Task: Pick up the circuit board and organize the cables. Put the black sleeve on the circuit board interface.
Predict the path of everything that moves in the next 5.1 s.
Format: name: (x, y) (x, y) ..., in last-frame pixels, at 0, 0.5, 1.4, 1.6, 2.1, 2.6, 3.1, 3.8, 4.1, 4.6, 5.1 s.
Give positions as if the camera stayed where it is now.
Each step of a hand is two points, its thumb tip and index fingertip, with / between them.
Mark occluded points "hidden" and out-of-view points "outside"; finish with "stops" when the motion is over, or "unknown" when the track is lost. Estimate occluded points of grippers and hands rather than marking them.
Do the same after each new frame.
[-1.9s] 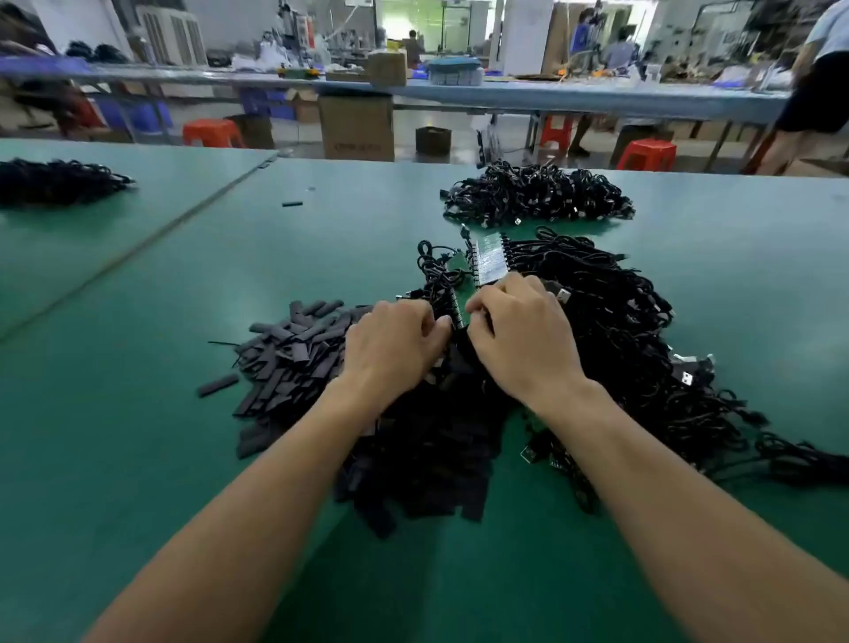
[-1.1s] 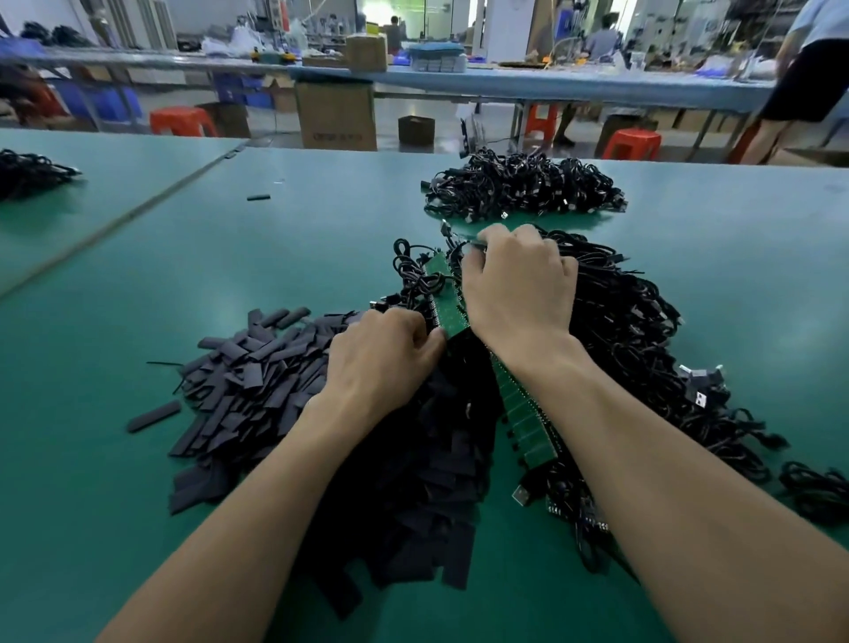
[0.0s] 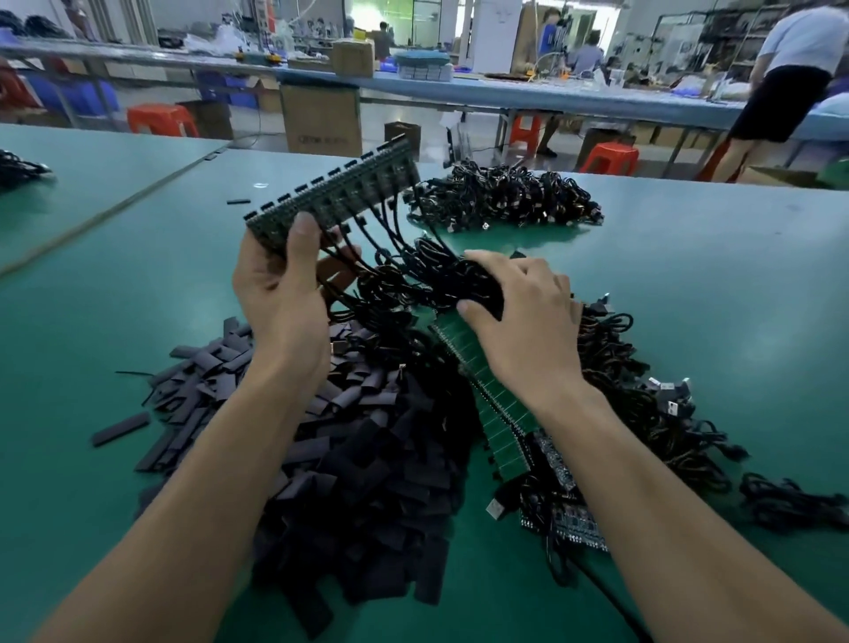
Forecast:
green circuit board panel with black cables: (332, 194) (367, 184) (422, 291) (418, 294) (426, 292) (422, 294) (417, 292) (498, 209) (513, 258) (554, 388) (554, 388)
small circuit board with black USB cable: hidden hidden hidden hidden hidden hidden hidden (337, 243) (326, 289) (330, 318) (339, 324)
left hand: (308, 216)/(313, 222) (335, 199)/(334, 202) (450, 304)/(433, 306) (459, 325)/(433, 306) (424, 280)/(418, 307) (417, 277)/(423, 300) (411, 276)/(428, 290) (327, 221)/(335, 246) (307, 293)/(339, 298) (316, 324)/(323, 324) (330, 329)/(342, 323)
right hand: (459, 300)/(467, 247) (437, 295)/(431, 274) (433, 290)/(434, 272) (428, 290)/(432, 290) (428, 294)/(431, 307) (425, 291)/(421, 308) (421, 288)/(417, 294) (506, 193)/(510, 200) (463, 284)/(461, 287) (325, 351)/(310, 350) (349, 414)/(352, 406)

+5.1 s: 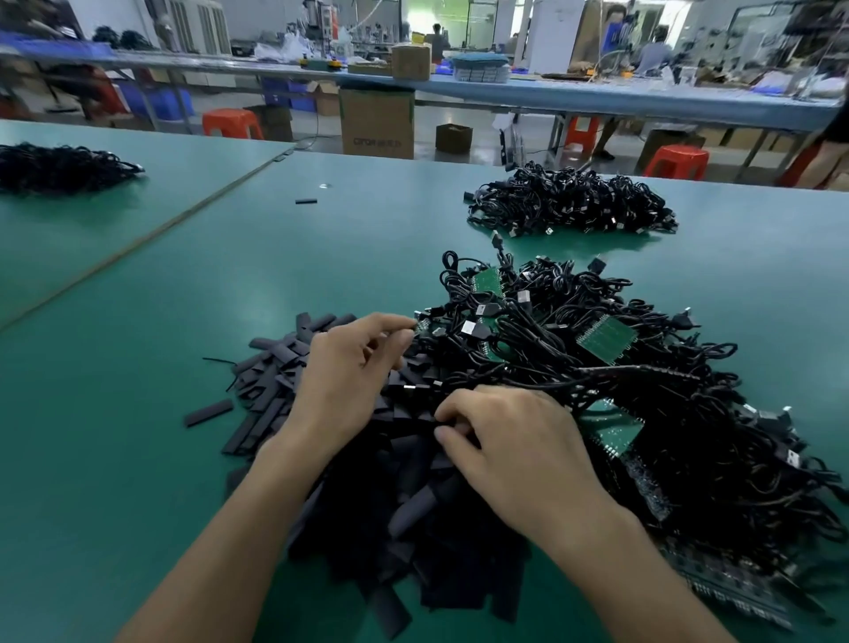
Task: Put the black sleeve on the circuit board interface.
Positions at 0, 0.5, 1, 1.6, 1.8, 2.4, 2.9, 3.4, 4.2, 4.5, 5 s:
small circuit board with black USB cable: (419, 326) (429, 332) (474, 341) (481, 350) (479, 351) (477, 349) (485, 356) (489, 364) (489, 346) (491, 349) (485, 361)
flat black sleeve: hidden hidden (497, 348) (518, 360) (521, 362) (538, 353) (526, 363) (524, 361) (529, 358) (528, 358) (522, 368)
left hand: (409, 330)/(423, 325) (411, 335)/(429, 320) (452, 342)/(468, 328) (458, 350)/(472, 337) (458, 350)/(472, 340) (452, 348)/(470, 341) (459, 353)/(477, 346) (468, 355)/(487, 351) (469, 344)/(484, 338) (470, 343)/(488, 339) (466, 349)/(487, 345)
right hand: (429, 417)/(430, 408) (408, 445)/(411, 436) (505, 352)/(501, 341) (513, 368)/(515, 335) (512, 365)/(517, 335) (530, 355)/(530, 327) (516, 365)/(513, 345) (514, 366)/(512, 340) (519, 361)/(520, 333) (519, 361)/(518, 334) (509, 375)/(511, 341)

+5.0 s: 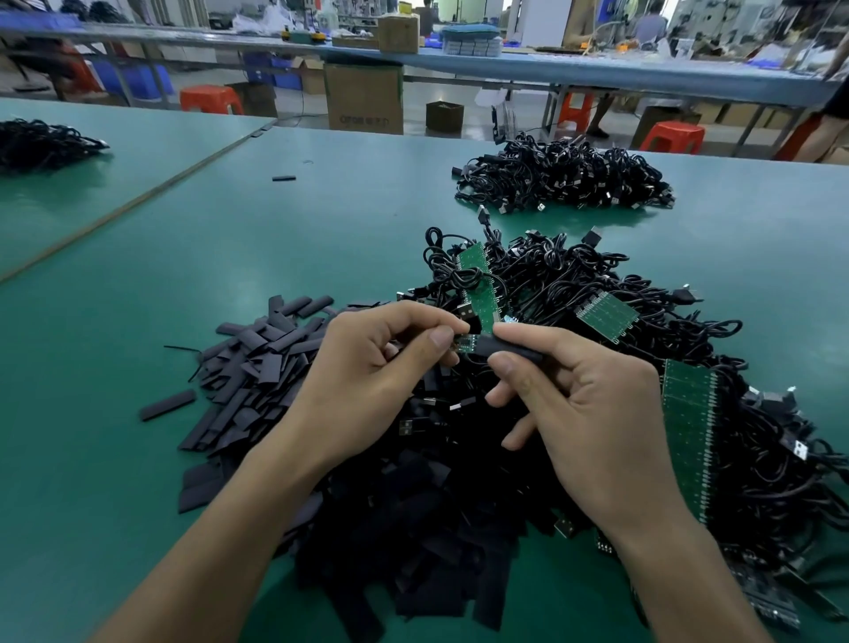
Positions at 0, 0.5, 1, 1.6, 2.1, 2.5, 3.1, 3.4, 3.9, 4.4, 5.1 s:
small circuit board with black USB cable: (467, 343) (469, 350) (473, 345) (479, 350) (479, 346) (481, 345) (482, 345) (488, 331) (483, 325) (487, 326) (500, 236)
flat black sleeve: (508, 350) (508, 356) (508, 348) (510, 356) (509, 348) (514, 348) (512, 348) (509, 326) (499, 317) (503, 318) (517, 233)
left hand: (446, 330)/(470, 325) (454, 332)/(459, 325) (463, 324)/(463, 319) (471, 338)/(474, 329) (462, 330)/(466, 353) (462, 339)/(467, 358) (465, 339)/(465, 363) (472, 328)/(468, 361) (471, 327)/(473, 357) (477, 332)/(481, 355) (444, 291)/(440, 269)
right hand: (494, 359)/(495, 320) (499, 366)/(488, 335) (509, 348)/(498, 332) (493, 367)/(485, 337) (503, 347)/(498, 326) (499, 350)/(497, 325) (501, 352)/(494, 321) (520, 330)/(545, 288) (490, 346)/(527, 288) (508, 333)/(536, 289) (546, 302)/(600, 247)

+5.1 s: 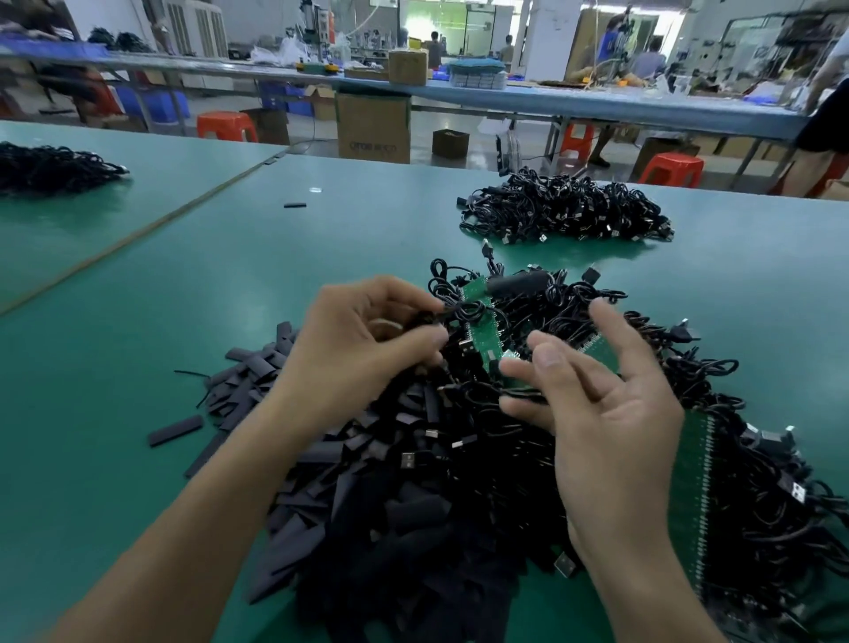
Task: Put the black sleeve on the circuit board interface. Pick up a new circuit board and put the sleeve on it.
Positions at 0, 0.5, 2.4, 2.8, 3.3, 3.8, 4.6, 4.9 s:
green circuit board panel with black cables: (692, 491) (692, 491) (590, 315) (508, 236) (592, 272) (559, 293) (535, 309) (534, 310)
small circuit board with black USB cable: (501, 286) (335, 246) (326, 278) stops
flat black sleeve: (517, 284) (339, 241) (329, 273) stops
left hand: (448, 332)/(444, 310) (326, 275)/(325, 273) (569, 300)/(558, 278) (499, 232)/(481, 238) (486, 268)/(457, 222) (486, 295)/(477, 301) (519, 311)/(507, 318) (512, 312)/(512, 323)
right hand: (545, 346)/(596, 296) (504, 401)/(491, 379) (482, 388)/(464, 379) (542, 276)/(538, 222) (589, 252)/(569, 243) (548, 294)/(568, 274) (510, 303)/(510, 313) (509, 307)/(509, 317)

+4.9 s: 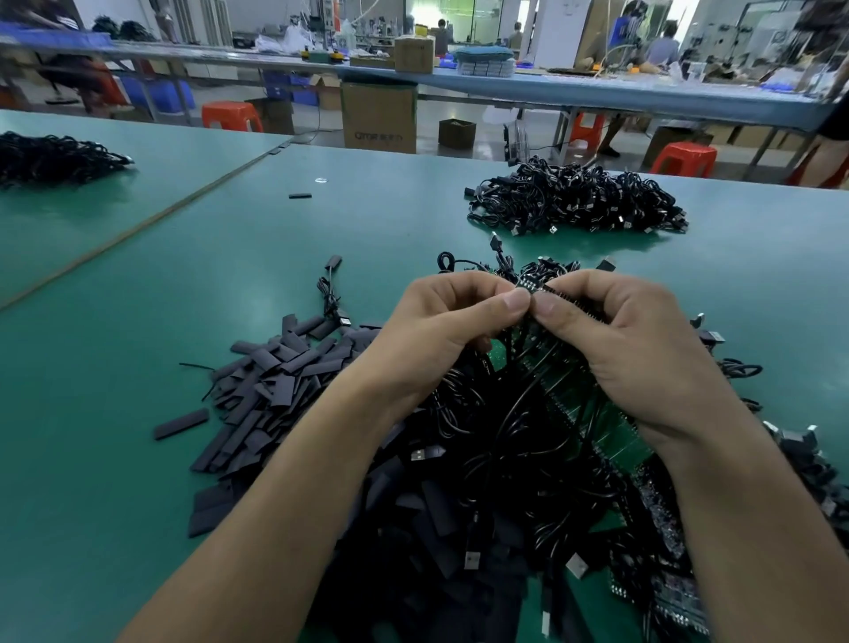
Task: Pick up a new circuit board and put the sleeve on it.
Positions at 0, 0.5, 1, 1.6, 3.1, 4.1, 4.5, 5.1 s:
green circuit board panel with black cables: (550, 302) (547, 314) (568, 324) (639, 377) stops
small circuit board with black USB cable: hidden hidden (320, 106) (415, 234) (498, 292) (498, 305) (497, 309) (505, 294)
flat black sleeve: hidden hidden hidden hidden (563, 293) (541, 309) (536, 316) (546, 299)
left hand: (526, 304)/(527, 315) (539, 306)/(545, 315) (319, 119)/(322, 136) (404, 233)/(412, 212) (491, 291)/(493, 290) (492, 304)/(498, 304) (491, 304)/(491, 301) (490, 291)/(489, 321)
right hand: (523, 299)/(524, 309) (544, 301)/(529, 307) (572, 311)/(576, 270) (414, 412)/(395, 396) (530, 295)/(541, 274) (515, 320)/(518, 279) (511, 329)/(510, 290) (522, 310)/(525, 281)

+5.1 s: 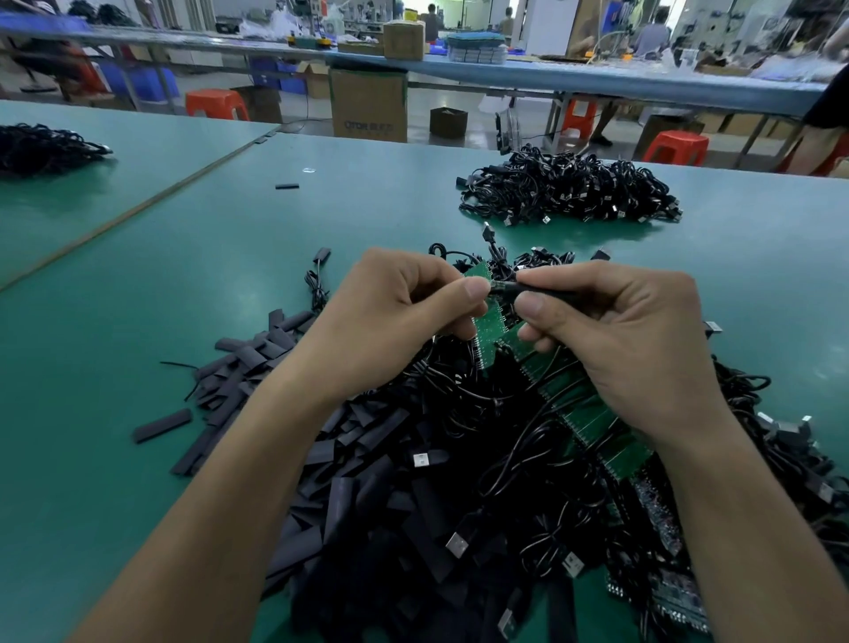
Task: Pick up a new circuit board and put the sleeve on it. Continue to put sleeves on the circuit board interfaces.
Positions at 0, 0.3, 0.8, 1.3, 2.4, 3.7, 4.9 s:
green circuit board panel with black cables: (636, 372) (636, 372) (636, 372) (636, 372) hidden (598, 329) (552, 314)
small circuit board with black USB cable: (497, 288) (500, 296) (507, 277) (511, 257) (526, 228) (337, 239) (337, 239)
flat black sleeve: (541, 293) (534, 298) (526, 271) (523, 248) (541, 225) (334, 234) (334, 234)
left hand: (482, 284)/(482, 315) (487, 292)/(494, 315) (490, 287)/(497, 307) (490, 273)/(505, 289) (463, 314)/(462, 290) (443, 268)/(446, 262) (535, 307)/(540, 326)
right hand: (516, 304)/(518, 274) (514, 307)/(515, 271) (529, 270)/(560, 233) (507, 279)/(555, 211) (573, 247)/(598, 210) (587, 328)/(568, 291) (550, 313)/(534, 318)

